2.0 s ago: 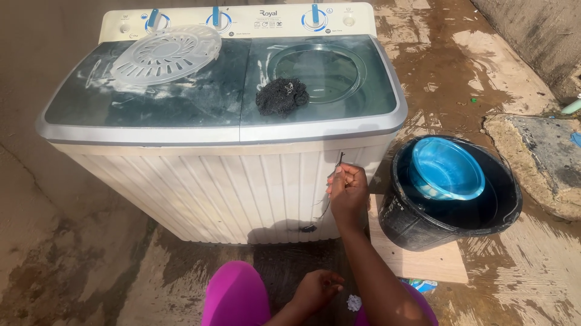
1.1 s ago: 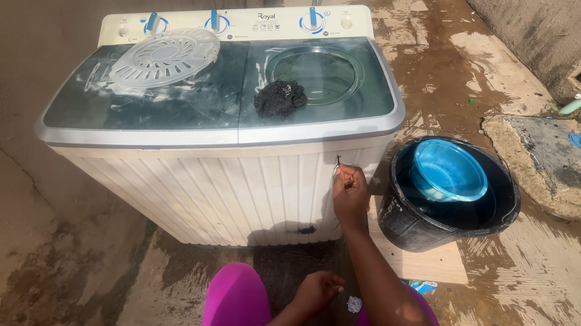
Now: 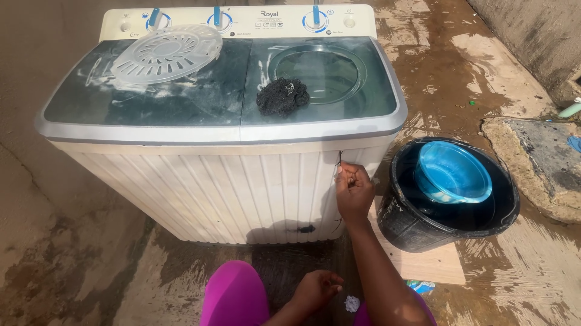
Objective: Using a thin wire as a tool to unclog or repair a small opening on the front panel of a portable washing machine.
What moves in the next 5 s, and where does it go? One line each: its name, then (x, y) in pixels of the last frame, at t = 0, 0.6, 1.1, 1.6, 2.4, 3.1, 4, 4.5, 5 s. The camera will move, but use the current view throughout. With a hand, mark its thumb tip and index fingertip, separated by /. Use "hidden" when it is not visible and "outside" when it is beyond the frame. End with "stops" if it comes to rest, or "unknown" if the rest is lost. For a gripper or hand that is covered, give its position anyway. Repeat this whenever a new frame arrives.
left hand: (340, 289)/(339, 283) (342, 290)/(340, 285) (342, 290)/(340, 285) (341, 289)/(340, 284) (342, 288)/(340, 284) (344, 290)/(342, 284) (304, 188)/(288, 164) stops

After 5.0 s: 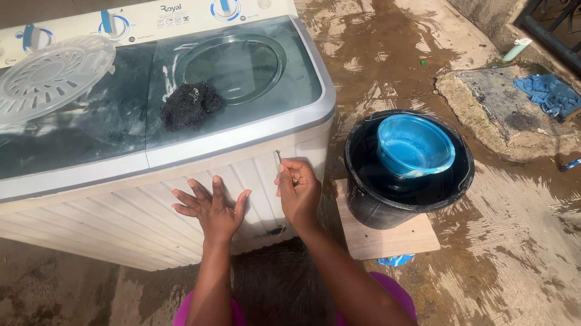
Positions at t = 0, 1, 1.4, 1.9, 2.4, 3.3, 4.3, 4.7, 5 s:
thin dark wire: (281, 159) (296, 163) (293, 157) (289, 163) (290, 162) (288, 158) stops
left hand: (248, 193)/(216, 176) (242, 191)/(212, 178) (241, 191)/(213, 178) stops
right hand: (280, 170)/(280, 164) (296, 173)/(299, 170) (290, 165)/(293, 162) (285, 169)/(289, 168) (289, 170)/(293, 169) (287, 166)/(291, 164) stops

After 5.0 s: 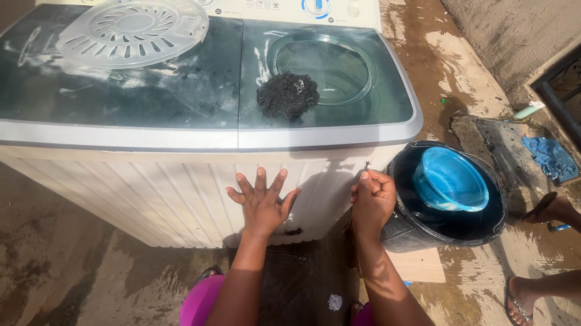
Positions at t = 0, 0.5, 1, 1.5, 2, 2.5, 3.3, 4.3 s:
thin dark wire: (366, 168) (361, 170) (356, 180) (341, 177) (336, 183) (336, 181) (347, 169) (323, 183)
right hand: (365, 175)/(367, 174) (359, 177)/(361, 175) (352, 186)/(353, 185) (339, 184)/(340, 184) (337, 189)/(337, 188) (336, 185)/(337, 185) (347, 176)/(351, 177) (326, 191)/(328, 191)

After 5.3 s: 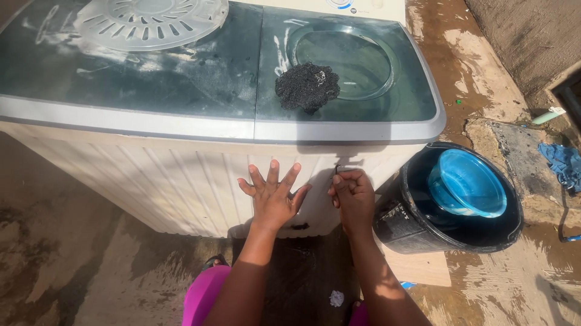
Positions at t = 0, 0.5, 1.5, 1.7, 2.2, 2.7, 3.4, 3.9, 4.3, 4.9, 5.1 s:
thin dark wire: (336, 171) (333, 176) (335, 170) (338, 168) (324, 172) (315, 172) (318, 173) stops
right hand: (339, 176)/(341, 178) (334, 181)/(336, 182) (336, 176)/(339, 176) (337, 174)/(339, 176) (324, 180)/(327, 178) (314, 179)/(317, 178) (317, 179)/(319, 179) (322, 181)/(329, 171) (317, 179)/(322, 171) stops

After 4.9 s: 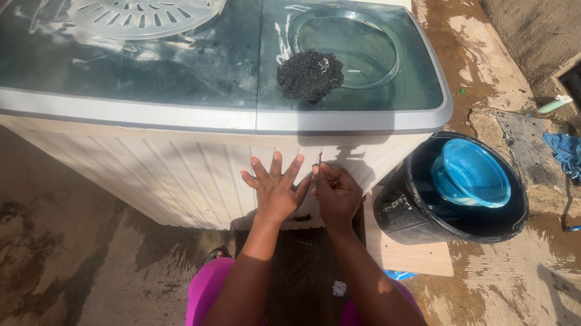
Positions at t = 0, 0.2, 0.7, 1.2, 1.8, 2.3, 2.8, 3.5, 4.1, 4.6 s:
thin dark wire: (320, 160) (321, 159) (322, 158) (322, 160) (322, 156) (325, 154) (324, 154) (317, 157) (299, 156) (297, 157)
left hand: (309, 174)/(303, 156) (308, 174)/(303, 156) (308, 173)/(302, 155) (309, 174)/(302, 155) (298, 174)/(302, 158) (305, 177)/(302, 157) (305, 176)/(301, 157) (304, 175)/(301, 157) (289, 176)/(287, 155) (286, 179)/(289, 156)
right hand: (317, 170)/(320, 167) (319, 169)/(323, 166) (320, 169)/(322, 164) (318, 169)/(321, 166) (318, 163)/(321, 162) (325, 164)/(325, 163) (324, 161)/(326, 160) (314, 167)/(316, 167) (297, 163)/(299, 165) (294, 166)/(298, 168)

